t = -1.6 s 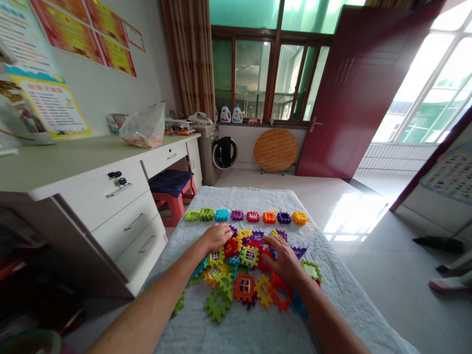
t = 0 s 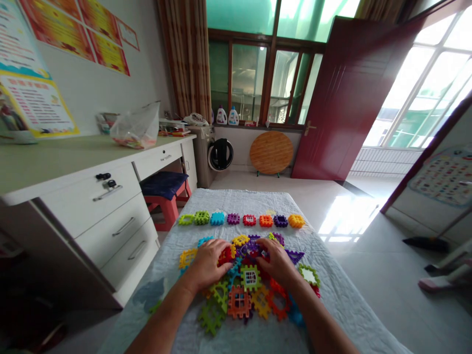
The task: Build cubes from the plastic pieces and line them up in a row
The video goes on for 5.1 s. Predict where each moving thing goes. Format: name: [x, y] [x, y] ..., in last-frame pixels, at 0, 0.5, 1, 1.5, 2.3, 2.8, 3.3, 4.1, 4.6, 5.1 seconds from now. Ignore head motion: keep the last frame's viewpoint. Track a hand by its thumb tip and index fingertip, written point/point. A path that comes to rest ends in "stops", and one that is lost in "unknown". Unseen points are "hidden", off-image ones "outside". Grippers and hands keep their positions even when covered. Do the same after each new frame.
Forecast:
dark purple square piece: hidden hidden hidden [254, 245] [254, 262] [255, 257] [251, 254] [281, 217] stops
left hand: [230, 264]/[233, 250] [222, 251]/[229, 241] [240, 252]/[237, 251] [240, 249]/[244, 248] [243, 256]/[252, 254] [246, 250]/[251, 243] [253, 255]/[251, 241] [238, 245]/[237, 234] [222, 236]/[222, 227] [213, 232]/[213, 226]
right hand: [261, 258]/[255, 243] [279, 250]/[270, 242] [264, 268]/[261, 249] [266, 259]/[264, 240] [253, 281]/[251, 249] [253, 271]/[249, 244] [250, 267]/[246, 242] [284, 225]/[280, 213] [278, 225]/[275, 209] [249, 245]/[239, 232]

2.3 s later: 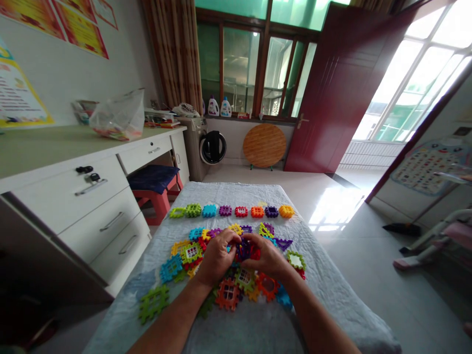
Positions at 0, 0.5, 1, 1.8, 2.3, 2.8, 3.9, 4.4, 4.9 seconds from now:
dark purple square piece: [244, 250] [245, 244] [241, 242] [272, 207] stops
left hand: [233, 245]/[242, 242] [236, 238]/[241, 232] [243, 243]/[241, 230] [228, 234]/[228, 224] [213, 226]/[212, 218] [203, 223]/[204, 217] [223, 240]/[221, 223] [229, 238]/[230, 222] [229, 235]/[226, 223]
right hand: [243, 267]/[241, 238] [243, 257]/[239, 233] [240, 255]/[237, 231] [274, 215]/[271, 204] [268, 215]/[266, 200] [240, 235]/[230, 223] [239, 242]/[234, 221] [234, 246]/[226, 228] [238, 243]/[234, 228]

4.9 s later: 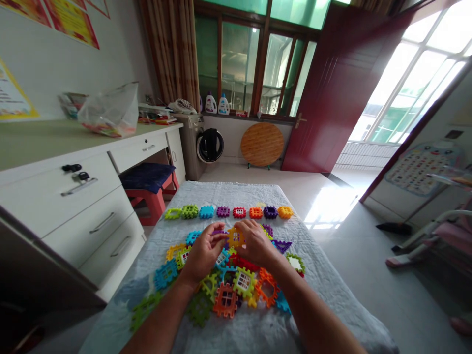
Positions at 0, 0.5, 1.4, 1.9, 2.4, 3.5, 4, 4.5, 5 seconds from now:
yellow square window piece: [236, 237] [291, 206] [286, 209] stops
light blue square piece: hidden hidden [197, 236] [195, 237] [202, 228] [207, 211] stops
left hand: [227, 239]/[224, 226] [212, 230]/[211, 224] [193, 223]/[192, 217] [188, 240]/[190, 238] [197, 230]/[198, 224] [189, 245]/[190, 236] [202, 264]/[208, 245] [227, 265]/[220, 250] [221, 261]/[220, 248]
right hand: [236, 247]/[233, 231] [292, 213]/[289, 202] [288, 215]/[289, 199] [273, 236]/[269, 228] [273, 238]/[268, 233] [273, 239]/[268, 235] [272, 239]/[268, 235] [272, 239]/[268, 235] [282, 232]/[277, 228]

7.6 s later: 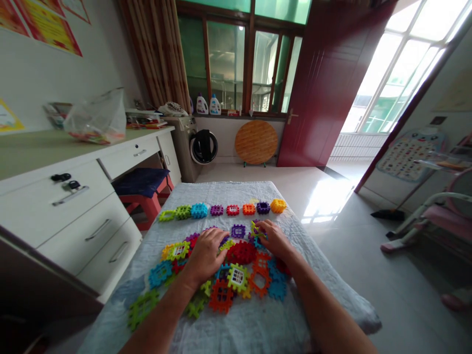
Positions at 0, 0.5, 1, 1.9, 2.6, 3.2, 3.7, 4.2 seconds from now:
violet square piece: hidden [255, 238] [257, 233] [259, 224] [258, 224] [222, 207] [214, 207] [216, 208]
left hand: [225, 250]/[231, 236] [229, 247]/[231, 238] [225, 246]/[228, 240] [219, 242]/[224, 237] [215, 239]/[219, 235] [213, 237]/[217, 233] [212, 237]/[217, 233] [204, 232]/[207, 227]
right hand: [263, 237]/[254, 227] [259, 232]/[256, 228] [260, 236]/[260, 233] [259, 228]/[260, 218] [260, 232]/[256, 216] [224, 216]/[222, 199] [216, 215]/[214, 199] [248, 219]/[244, 208]

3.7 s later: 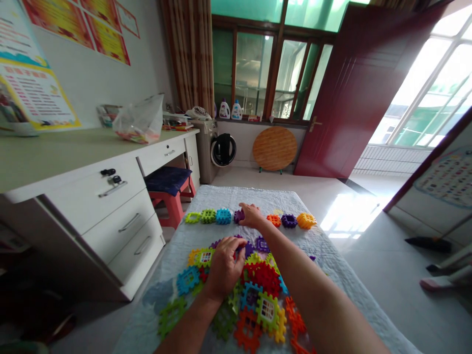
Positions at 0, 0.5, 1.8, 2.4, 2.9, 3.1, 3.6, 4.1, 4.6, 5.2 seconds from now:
dark purple window piece: [262, 244] [262, 244] [272, 246] [275, 246] [271, 246] [271, 246] [280, 243] [273, 249] [273, 249] [270, 246]
dark purple solid piece: hidden [246, 248] [246, 248] [249, 250] [248, 248] [249, 245] [274, 243] [272, 245] [272, 246] [269, 244]
left hand: [243, 249]/[249, 246] [234, 243]/[238, 238] [241, 258]/[250, 253] [245, 260]/[254, 246] [242, 260]/[252, 245] [244, 256]/[252, 241] [279, 253]/[272, 239] [235, 235]/[232, 223] [212, 236]/[212, 231] [212, 236]/[212, 232]
right hand: [241, 223]/[239, 206] [278, 233]/[273, 220] [281, 241]/[275, 241] [276, 255]/[275, 240] [279, 254]/[272, 235] [279, 254]/[273, 235] [284, 254]/[276, 231] [277, 256]/[272, 233] [277, 258]/[271, 234] [272, 260]/[263, 237]

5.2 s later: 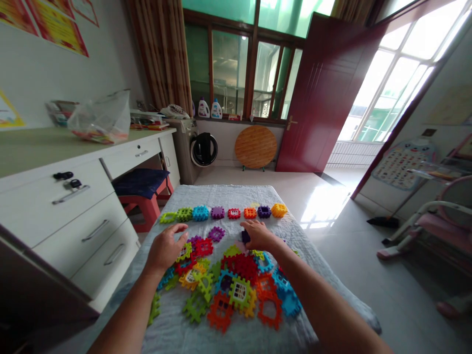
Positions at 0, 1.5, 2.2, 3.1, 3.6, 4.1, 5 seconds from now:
dark purple window piece: [246, 237] [264, 209] hidden hidden hidden hidden hidden
dark purple solid piece: [246, 235] [265, 208] stops
dark purple triangle piece: [281, 242] [281, 242] [274, 236] [268, 237] [268, 237] [265, 238] hidden
left hand: [186, 232]/[187, 228] [183, 232]/[185, 228] [183, 233]/[185, 229] [198, 243]/[201, 236] [195, 241]/[196, 238] [213, 254]/[214, 237] [196, 236]/[198, 231]
right hand: [247, 248]/[239, 228] [265, 217]/[262, 203] [273, 242]/[269, 233] [268, 242]/[266, 235] [268, 242]/[266, 235] [264, 242]/[260, 232] [246, 233]/[242, 236]

